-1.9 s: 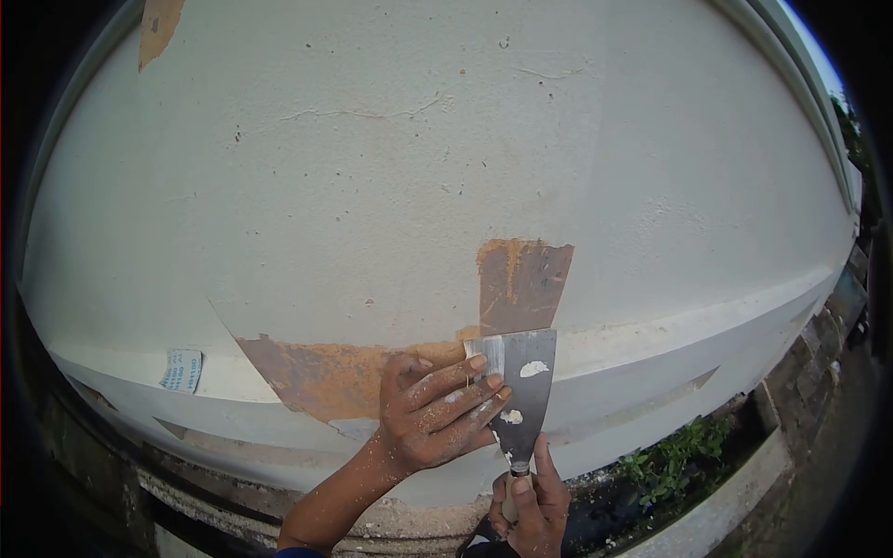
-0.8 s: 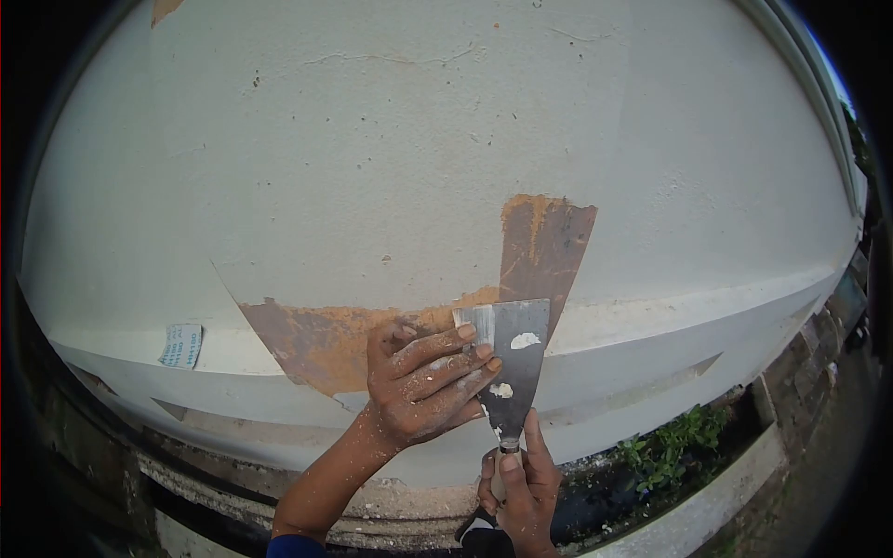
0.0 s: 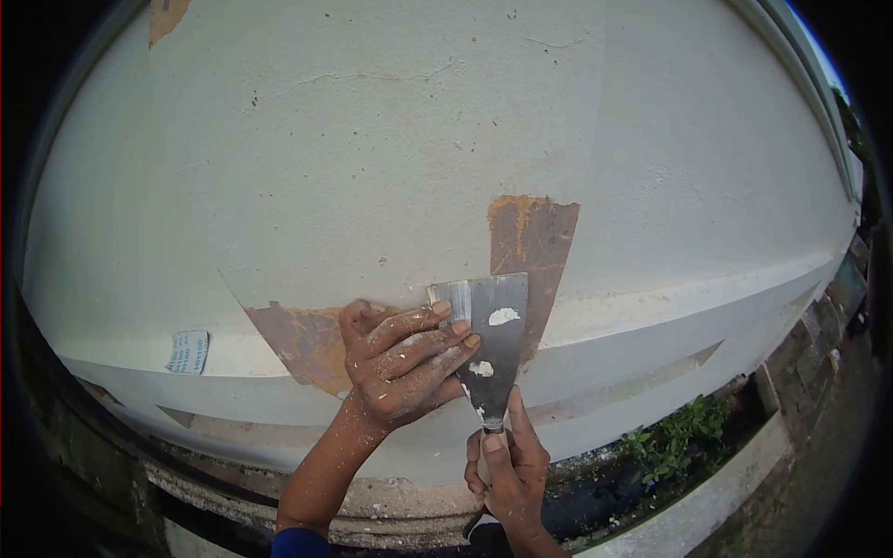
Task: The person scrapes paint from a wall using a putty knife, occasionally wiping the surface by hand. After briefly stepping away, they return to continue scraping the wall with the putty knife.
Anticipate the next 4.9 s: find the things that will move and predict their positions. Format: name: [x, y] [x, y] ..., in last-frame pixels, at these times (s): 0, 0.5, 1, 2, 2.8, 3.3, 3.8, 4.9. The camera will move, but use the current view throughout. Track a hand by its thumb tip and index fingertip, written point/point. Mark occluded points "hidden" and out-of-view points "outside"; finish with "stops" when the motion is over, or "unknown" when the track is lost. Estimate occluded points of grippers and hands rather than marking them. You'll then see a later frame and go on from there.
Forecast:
metal putty knife: [490, 365] [504, 377] [509, 384] [516, 352] [525, 355] [532, 357] [532, 370] [527, 367]
left hand: [483, 385]/[476, 361] [493, 394]/[490, 366] [497, 400]/[489, 369] [493, 376]/[496, 343] [499, 375]/[505, 349] [510, 381]/[512, 346] [508, 379]/[516, 345] [503, 371]/[508, 340]
right hand: [492, 445]/[506, 399] [503, 444]/[517, 399] [507, 444]/[520, 399] [514, 431]/[527, 383] [522, 431]/[535, 384] [528, 433]/[540, 386] [532, 434]/[546, 385] [524, 436]/[538, 384]

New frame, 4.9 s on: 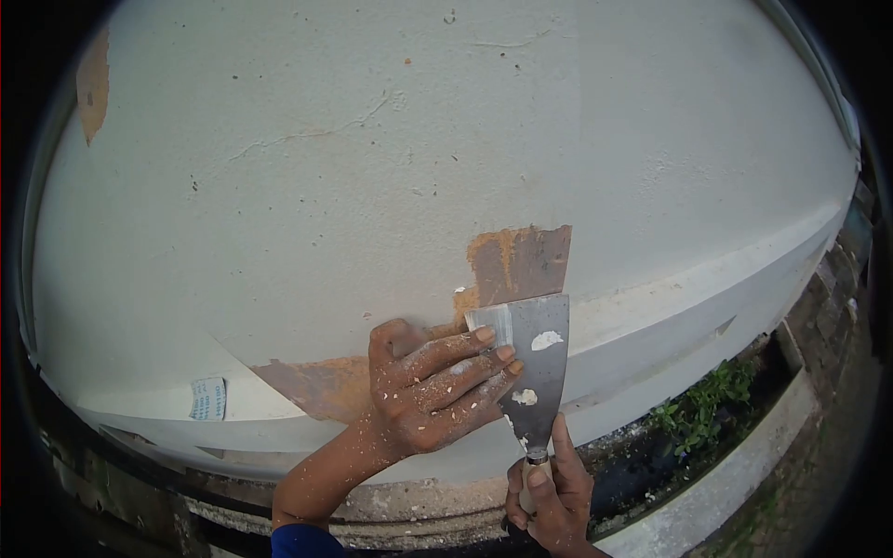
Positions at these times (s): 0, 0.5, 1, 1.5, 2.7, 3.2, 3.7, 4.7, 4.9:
metal putty knife: [532, 395] [531, 378] [538, 362] [538, 352] [592, 518] [601, 553] outside outside outside
left hand: [506, 402]/[507, 374] [505, 394]/[511, 367] [514, 386]/[512, 354] [516, 377]/[513, 345] [509, 472]/[514, 446] outside outside outside outside
right hand: [534, 462]/[547, 405] [532, 458]/[550, 394] [537, 448]/[553, 384] [542, 446]/[555, 381] outside/[611, 526] outside outside outside outside

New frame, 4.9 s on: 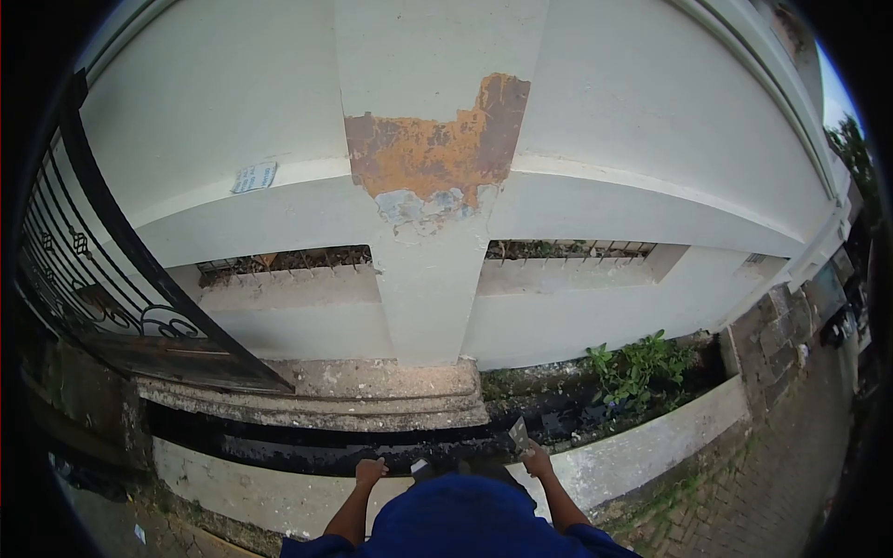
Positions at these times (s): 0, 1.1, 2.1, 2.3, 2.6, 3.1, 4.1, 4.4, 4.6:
metal putty knife: [522, 439] [506, 191] [488, 153] [490, 166] [489, 168] [487, 171] [474, 164] [472, 170] [469, 179]
left hand: [384, 462]/[384, 466] [456, 158]/[488, 133] [438, 75]/[465, 53] [435, 60]/[456, 35] [424, 97]/[423, 67] [421, 106]/[420, 78] [420, 109]/[424, 84] stops
right hand: [520, 457]/[528, 442] [511, 228]/[517, 199] [492, 184]/[501, 167] [493, 190]/[501, 174] [492, 193]/[500, 177] [487, 195]/[497, 181] [474, 190]/[485, 177] [471, 197]/[482, 184] [468, 202]/[480, 188]

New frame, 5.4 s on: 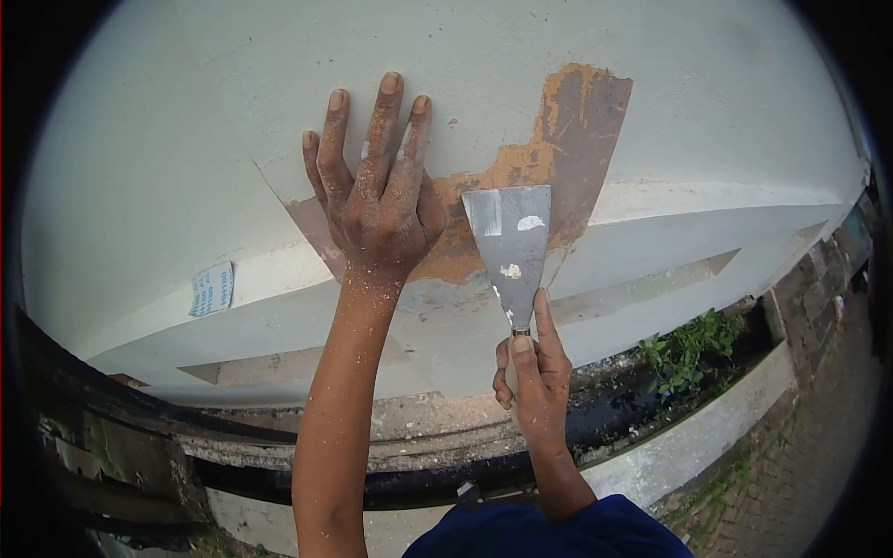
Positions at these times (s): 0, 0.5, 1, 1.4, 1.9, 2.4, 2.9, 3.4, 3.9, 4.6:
metal putty knife: [515, 279] [518, 264] [523, 250] [529, 274] [537, 260] [539, 245] [545, 242] [530, 268] [524, 269] [512, 261]
left hand: [398, 163]/[426, 105] [406, 192]/[400, 140] [399, 218]/[359, 177] stops
right hand: [520, 331]/[532, 285] [524, 327]/[538, 280] [528, 317]/[542, 271] [534, 324]/[546, 280] [543, 319]/[555, 276] [545, 313]/[557, 268] [551, 304]/[563, 259] [534, 315]/[548, 270] [525, 327]/[543, 281] [513, 326]/[533, 279]

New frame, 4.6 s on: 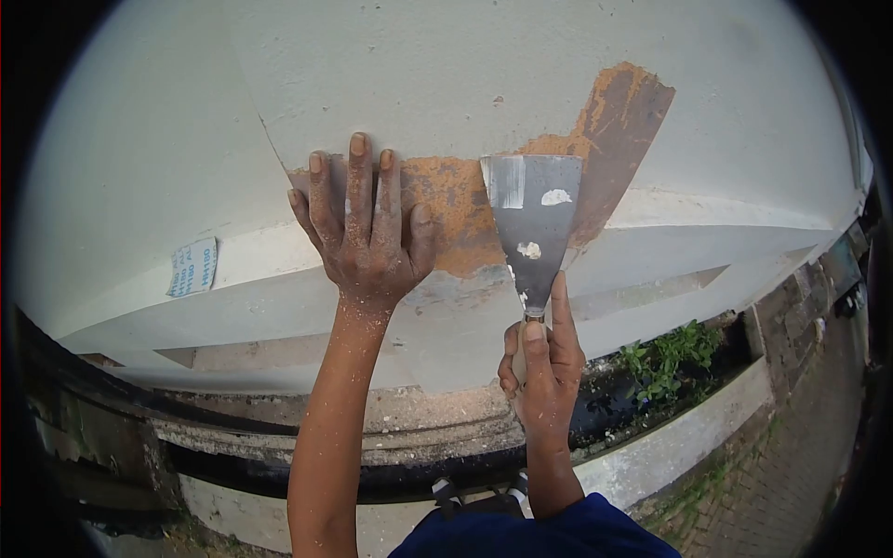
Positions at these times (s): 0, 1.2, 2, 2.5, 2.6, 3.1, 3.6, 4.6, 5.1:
metal putty knife: [533, 258] [519, 252] [512, 262] [544, 276] [546, 254] [556, 275] [571, 236] [593, 255] [597, 228]
left hand: [415, 205]/[383, 152] [418, 208]/[390, 157] [417, 208]/[394, 157] [418, 209]/[401, 161] [418, 210]/[401, 160] [418, 209]/[398, 160] [417, 209]/[397, 160] [472, 186]/[448, 126] [487, 169]/[469, 115]
right hand: [532, 327]/[550, 279] [521, 327]/[539, 277] [510, 327]/[528, 280] [545, 322]/[558, 278] [548, 318]/[560, 273] [556, 323]/[570, 279] [568, 310]/[581, 265] [600, 312]/[603, 266] [605, 297]/[608, 253]

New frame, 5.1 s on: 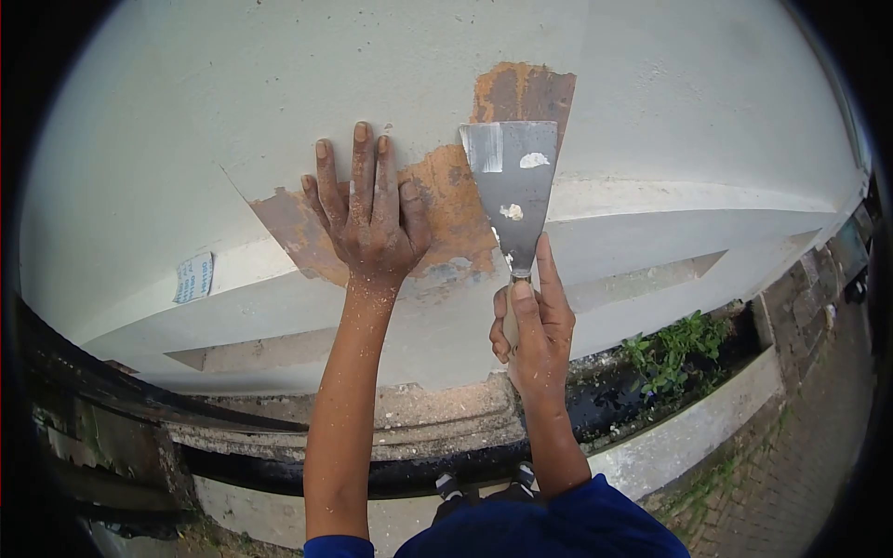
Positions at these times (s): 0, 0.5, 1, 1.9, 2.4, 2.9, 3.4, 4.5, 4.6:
metal putty knife: [516, 223] [519, 227] [511, 254] [521, 235] [535, 186] [553, 292] [595, 495] [382, 348] [347, 312]
left hand: [401, 183]/[379, 140] [403, 184]/[386, 144] [405, 183]/[391, 146] [407, 188]/[394, 151] [408, 188]/[391, 150] [408, 191]/[399, 149] [543, 289]/[557, 259] [298, 258]/[252, 202] [290, 256]/[257, 207]
right hand: [522, 289]/[535, 246] [525, 291]/[539, 247] [512, 303]/[529, 258] [529, 291]/[541, 243] [537, 264]/[553, 215] [547, 357]/[569, 309] [585, 506]/[589, 499] [392, 394]/[382, 380] [359, 363]/[350, 350]

